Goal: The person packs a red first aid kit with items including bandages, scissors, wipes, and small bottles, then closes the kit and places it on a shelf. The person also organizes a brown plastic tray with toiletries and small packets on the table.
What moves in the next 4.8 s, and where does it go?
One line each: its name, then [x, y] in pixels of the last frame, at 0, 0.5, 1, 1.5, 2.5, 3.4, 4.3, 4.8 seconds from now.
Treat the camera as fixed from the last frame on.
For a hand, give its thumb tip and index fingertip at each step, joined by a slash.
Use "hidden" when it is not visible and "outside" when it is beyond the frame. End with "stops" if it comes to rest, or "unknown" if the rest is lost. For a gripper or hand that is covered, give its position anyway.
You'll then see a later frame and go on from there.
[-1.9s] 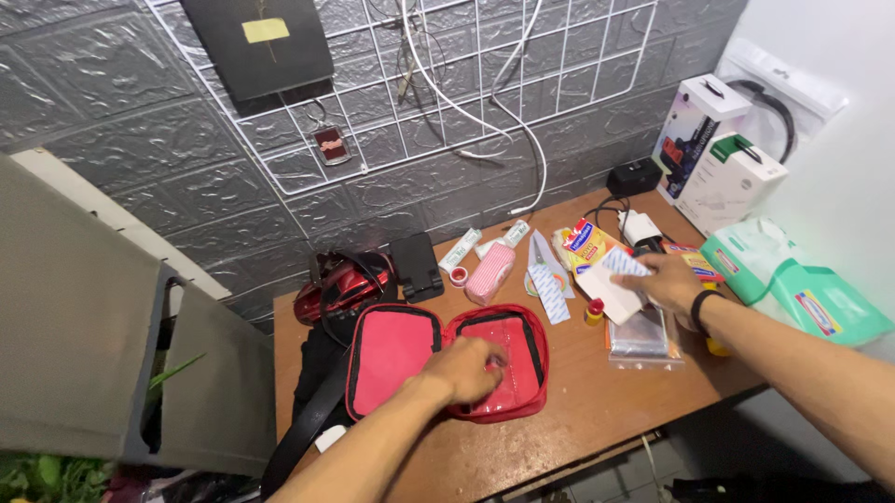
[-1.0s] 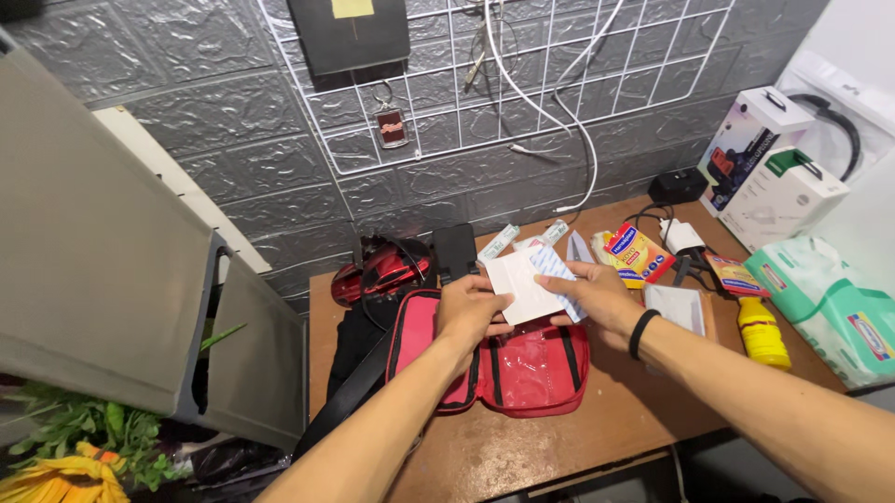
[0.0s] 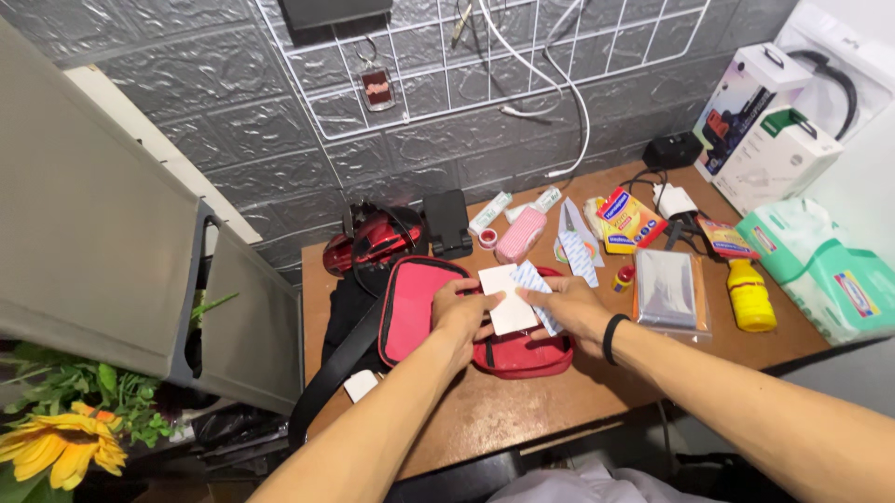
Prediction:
white gauze pad packets: [506, 299] [506, 306] [489, 300] [498, 285] [509, 308] [556, 291] [540, 311] [534, 303]
blue-patterned plaster strip: [537, 296] [546, 293] [550, 285] [548, 289] [555, 300] [578, 260] [551, 315] hidden
left hand: [498, 297]/[478, 284] [500, 303]/[494, 292] [485, 296]/[483, 273] [484, 313]/[515, 296] [513, 309]/[507, 303] [524, 343]/[553, 324] [522, 343]/[539, 328] [521, 347]/[545, 322]
right hand: [521, 291]/[516, 296] [534, 289]/[526, 287] [520, 295]/[521, 291] [528, 271]/[523, 280] [538, 277]/[526, 297] [551, 286]/[574, 268] [546, 315]/[555, 312] [550, 299]/[543, 307]

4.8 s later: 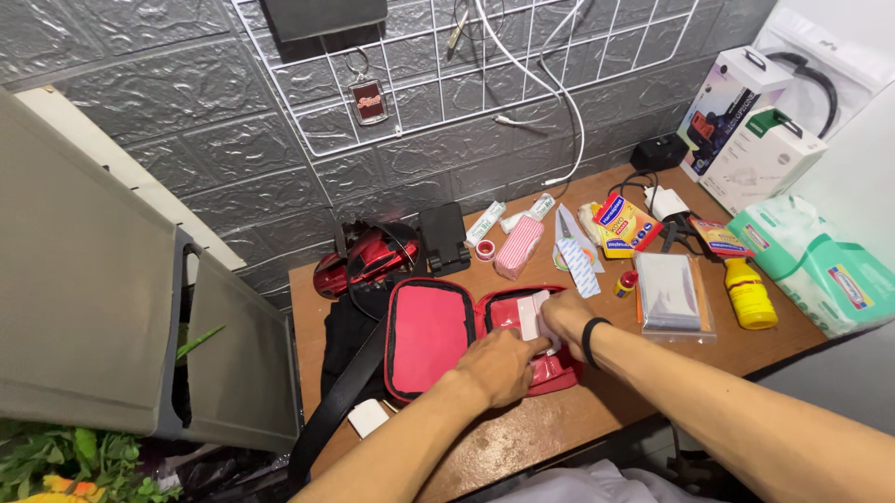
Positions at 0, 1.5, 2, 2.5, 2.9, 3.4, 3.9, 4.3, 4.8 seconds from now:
white gauze pad packets: [533, 319] [510, 332] [505, 330] [513, 332] [511, 327] [519, 340] stops
blue-patterned plaster strip: [578, 267] [578, 267] [578, 267] [586, 262] [553, 295] [548, 319] [553, 339] [548, 342] [549, 350]
left hand: [529, 367]/[550, 339] [536, 386]/[540, 349] [533, 382]/[539, 363] [536, 375]/[554, 343] [537, 369]/[554, 342] [535, 374]/[552, 346] [533, 374]/[552, 352] [534, 374]/[550, 347] [523, 382]/[528, 335]
right hand: [548, 313]/[542, 322] [534, 323]/[532, 325] [542, 284]/[539, 296] [577, 266]/[596, 252] [550, 300]/[559, 299] [552, 328]/[560, 322] [552, 344]/[566, 343] [549, 330]/[552, 335] [564, 360]/[561, 348]

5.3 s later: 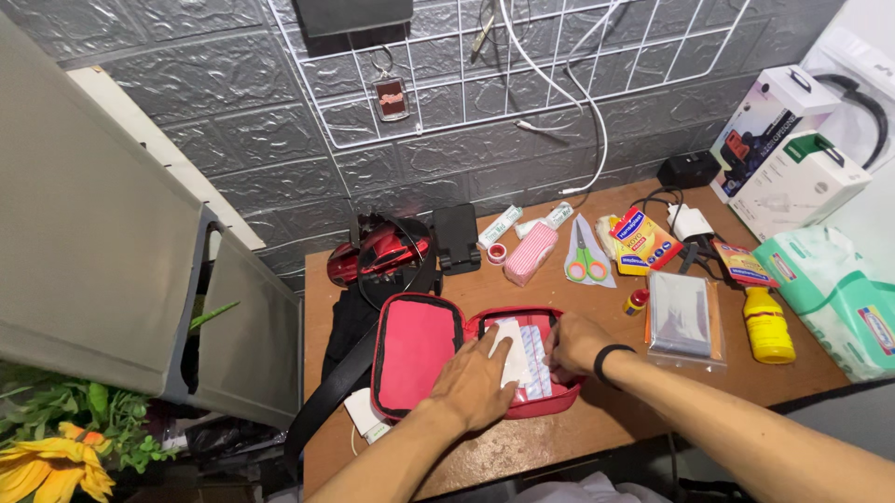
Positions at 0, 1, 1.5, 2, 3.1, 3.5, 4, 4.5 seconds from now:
red zippered first aid pouch: [473, 359] [467, 342] [464, 348] [461, 346] [466, 340] stops
white gauze pad packets: [509, 352] [504, 336] [507, 340] [499, 339] [502, 337] [503, 333] stops
left hand: [513, 386]/[504, 337] [518, 353]/[500, 313] [517, 365]/[500, 314] [518, 364]/[500, 313] [508, 362]/[498, 324] [514, 361]/[505, 320] [527, 365]/[523, 328] [524, 364]/[521, 326]
right hand: [553, 360]/[553, 362] [519, 345]/[520, 351] [516, 310]/[513, 315] [514, 326]/[507, 315] [523, 315]/[523, 323] [517, 313]/[514, 321] [655, 307]/[711, 298] [643, 316]/[714, 289]

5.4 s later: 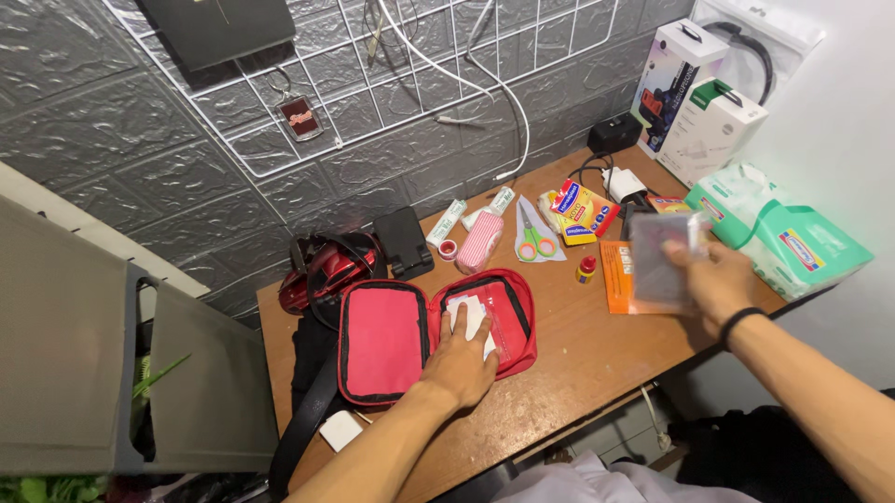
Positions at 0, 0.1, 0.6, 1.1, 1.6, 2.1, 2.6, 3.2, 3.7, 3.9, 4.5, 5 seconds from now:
red zippered first aid pouch: [436, 335] [436, 336] [436, 339] [440, 334] [434, 337] [440, 341] [440, 344] [441, 339] [447, 348] stops
silver foil blanket in clear bag: [666, 261] [683, 252] [657, 270] [641, 283] stops
red and yellow Hansaplast packet: [585, 208] [585, 208] [585, 208] [580, 203] [585, 190] [558, 217] [517, 302] [496, 308] [496, 314] [500, 327] [502, 335] [502, 335]
yellow Hansaplast packet: [576, 231] [576, 231] [576, 231] [576, 231] [576, 231] [576, 231] [576, 231] [576, 231] [576, 231] [576, 231] [574, 211] [579, 193]
left hand: [495, 356]/[485, 318] [497, 356]/[485, 318] [496, 358]/[485, 319] [497, 359]/[487, 317] [493, 361]/[484, 319] [504, 358]/[508, 322] [504, 363]/[507, 323] [499, 358]/[501, 315] [498, 357]/[501, 321] [503, 361]/[503, 325] [498, 362]/[487, 320] [496, 369]/[486, 326]
right hand: [672, 249]/[678, 254] [707, 234]/[699, 237] [663, 252]/[671, 260] [588, 219]/[605, 192] [589, 208]/[610, 195] [559, 216]/[573, 189] [521, 303]/[527, 256] [514, 310]/[515, 313] [513, 314]/[518, 309] [517, 315]/[516, 316] [581, 218]/[607, 213] [581, 197]/[598, 198]

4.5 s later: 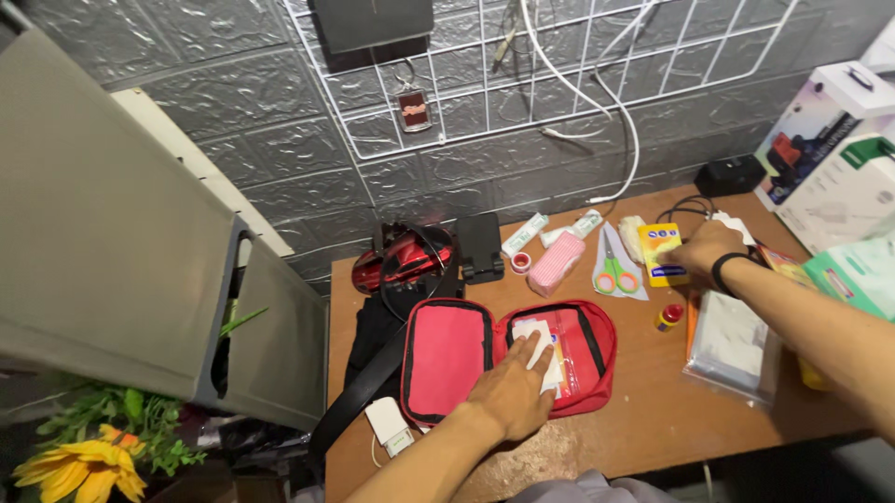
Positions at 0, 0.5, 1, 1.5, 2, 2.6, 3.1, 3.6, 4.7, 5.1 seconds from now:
red zippered first aid pouch: [506, 362] [501, 365] [497, 367] [497, 366] [496, 365] [499, 365] [497, 365] [497, 364] [487, 371] [498, 372]
yellow Hansaplast packet: [663, 254] [677, 239] [589, 350] [574, 361] [571, 364] [568, 358] [564, 358] [550, 367] [527, 376] [517, 366]
left hand: [549, 394]/[545, 347] [546, 400]/[542, 352] [547, 404]/[544, 354] [548, 411]/[544, 356] [549, 416]/[543, 356] [552, 415]/[545, 352] [552, 417]/[548, 352] [554, 415]/[545, 350] [567, 407]/[535, 336] [559, 396]/[546, 346]
right hand: [663, 259]/[694, 259] [671, 239]/[689, 243] [593, 348]/[601, 335] [589, 359]/[599, 350] [584, 349]/[593, 338] [583, 342]/[588, 342] [568, 332]/[557, 336] [562, 328]/[556, 326] [555, 333]/[553, 343] [594, 283]/[625, 272]

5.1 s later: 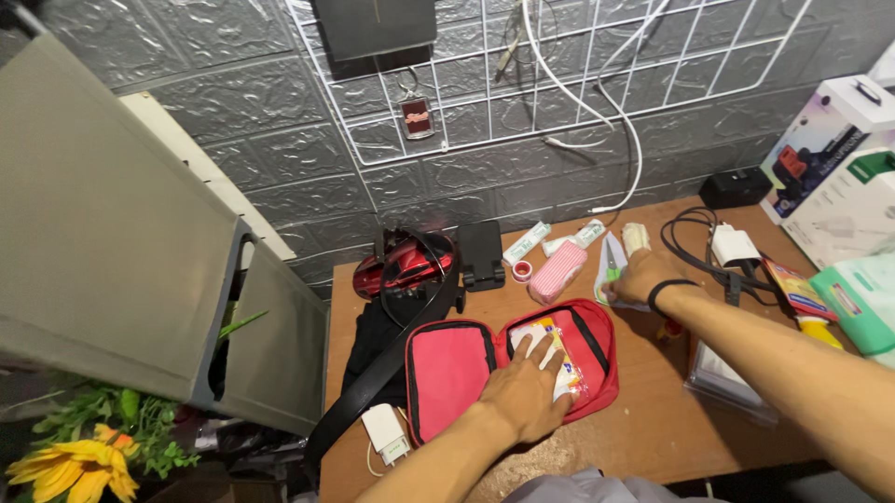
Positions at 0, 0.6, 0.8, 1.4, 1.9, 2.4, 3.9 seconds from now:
red zippered first aid pouch: [509, 374] [510, 370] [509, 368] [496, 380] [498, 379] [489, 376] [487, 368]
white gauze pad packets: [537, 355] [539, 355] [538, 351] [520, 352] [527, 348] [514, 354] [531, 366]
green-handled scissors in plastic sleeve: [611, 272] [622, 279] [602, 285] [539, 371] [548, 376] [532, 381] hidden
cream gauze bandage roll: [636, 239] [636, 239] [636, 239] [636, 239] [636, 239] [631, 240] [546, 318]
left hand: [569, 400]/[557, 351] [569, 405]/[566, 361] [570, 397]/[562, 359] [516, 361]/[514, 333] [532, 373]/[533, 339] [536, 397]/[534, 373] [537, 366]/[547, 315]
right hand: [606, 290]/[636, 280] [626, 293]/[650, 288] [614, 306]/[623, 284] [565, 385]/[556, 366] [569, 341]/[556, 335] [631, 258]/[658, 257] [560, 348]/[559, 335]

